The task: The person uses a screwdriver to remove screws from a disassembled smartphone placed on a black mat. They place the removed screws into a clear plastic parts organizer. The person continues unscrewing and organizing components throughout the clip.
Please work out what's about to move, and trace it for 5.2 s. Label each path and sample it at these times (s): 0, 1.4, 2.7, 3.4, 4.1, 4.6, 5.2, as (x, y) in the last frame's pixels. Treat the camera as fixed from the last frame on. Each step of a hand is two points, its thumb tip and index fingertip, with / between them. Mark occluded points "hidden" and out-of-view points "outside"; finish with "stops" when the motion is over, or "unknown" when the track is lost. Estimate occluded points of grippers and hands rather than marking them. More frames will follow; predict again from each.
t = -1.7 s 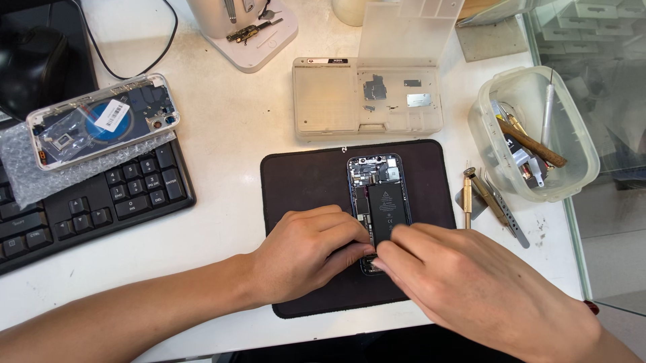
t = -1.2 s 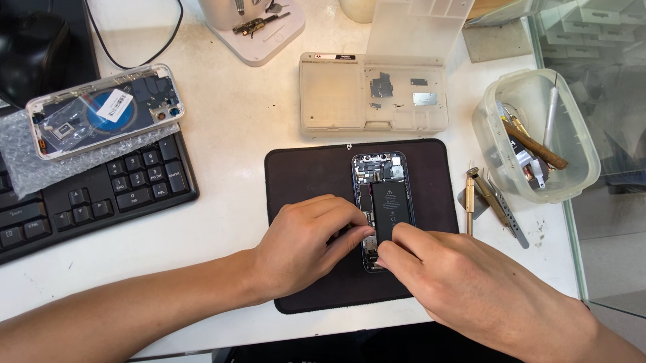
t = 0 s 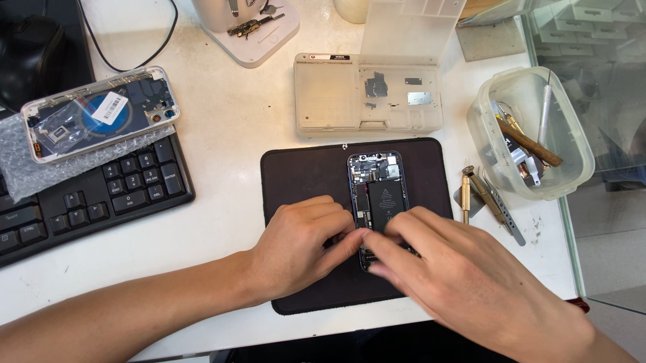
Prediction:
gold screwdriver with blue band: hidden (429, 253) (419, 254) (420, 254) (424, 246) (442, 244) (469, 243)
left hand: (364, 242)/(346, 240) (365, 254)/(363, 243) (366, 261)/(365, 250) (366, 263)/(365, 251) (372, 268)/(374, 255) (367, 258)/(373, 250) (403, 126)/(400, 123)
right hand: (392, 277)/(373, 241) (420, 255)/(458, 217) (405, 256)/(431, 226) (412, 256)/(440, 226) (427, 247)/(458, 209) (446, 246)/(483, 212) (468, 242)/(517, 215)

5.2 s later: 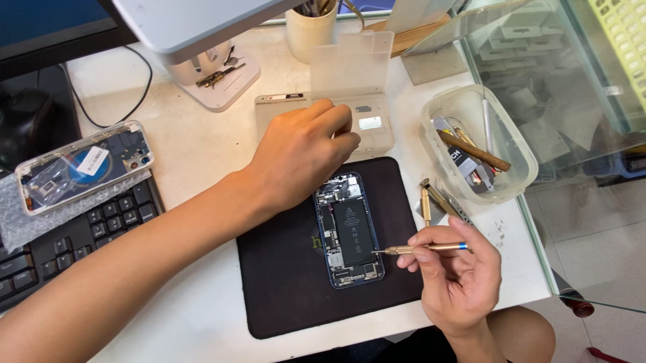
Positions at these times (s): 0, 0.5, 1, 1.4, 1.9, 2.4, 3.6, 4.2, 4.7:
gold screwdriver with blue band: (421, 249) (422, 248) (423, 248) (427, 249) (420, 251) (381, 262) (375, 264) (395, 242) (409, 234)
left hand: (347, 149)/(344, 147) (373, 144)/(370, 139) (372, 144)/(368, 143) (370, 133)/(374, 129) (327, 287)/(327, 270) (325, 285)/(326, 256) (326, 288)/(324, 249) (335, 288)/(328, 260) (323, 288)/(333, 248)
right hand: (423, 248)/(457, 218) (418, 250)/(451, 218) (417, 251)/(450, 220) (422, 251)/(455, 220) (417, 251)/(450, 219) (386, 269)/(399, 234) (386, 271)/(399, 243) (396, 226)/(402, 187) (401, 238)/(415, 197)

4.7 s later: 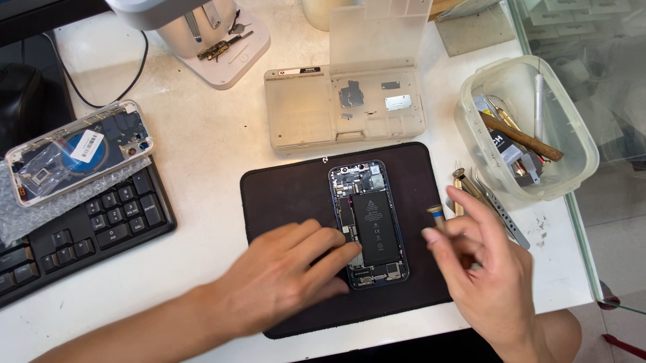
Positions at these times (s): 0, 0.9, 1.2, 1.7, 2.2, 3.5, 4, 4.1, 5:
opened smartphone with exposed battery: (369, 224) (365, 226) (341, 236) (345, 241) (341, 250) stops
gold screwdriver with blue band: (442, 232) (501, 230) (508, 231) stops
left hand: (342, 290)/(355, 246) (359, 245)/(388, 226) (358, 273)/(346, 223) (360, 279)/(327, 235) (363, 276)/(333, 233) (368, 270)/(326, 224) (363, 250)/(334, 217) (365, 248)/(334, 217) (367, 242)/(332, 217)
right hand: (431, 235)/(450, 188) (479, 221)/(490, 206) (541, 223)/(549, 212) (256, 66)/(253, 61) outside outside (231, 1)/outside (235, 4)/outside (260, 1)/outside

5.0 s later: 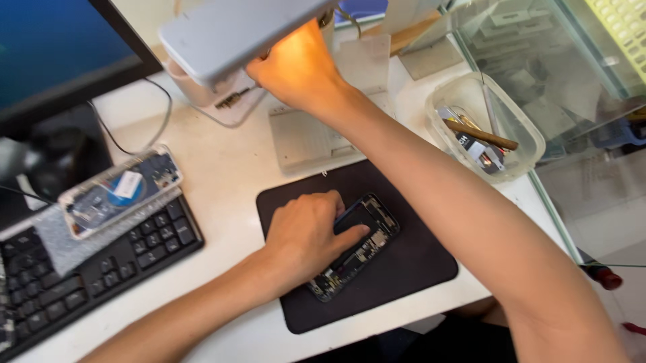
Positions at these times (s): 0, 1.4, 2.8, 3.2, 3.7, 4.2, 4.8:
opened smartphone with exposed battery: (347, 247) (352, 235) (355, 240) (361, 238) (362, 240) (364, 240) (361, 244)
small metal SIM ejector pin: hidden (417, 220) (389, 215) (395, 217) stops
left hand: (366, 233)/(333, 217) (366, 209)/(364, 201) (371, 216)/(367, 207) (380, 215)/(372, 206) (384, 217)/(372, 208) (382, 216)/(373, 211) (383, 220)/(372, 214)
right hand: (256, 53)/(266, 47) (421, 226)/(437, 224) (406, 217)/(407, 208) (409, 218)/(409, 209) (411, 218)/(411, 208) (410, 219)/(410, 210) (411, 220)/(411, 214)

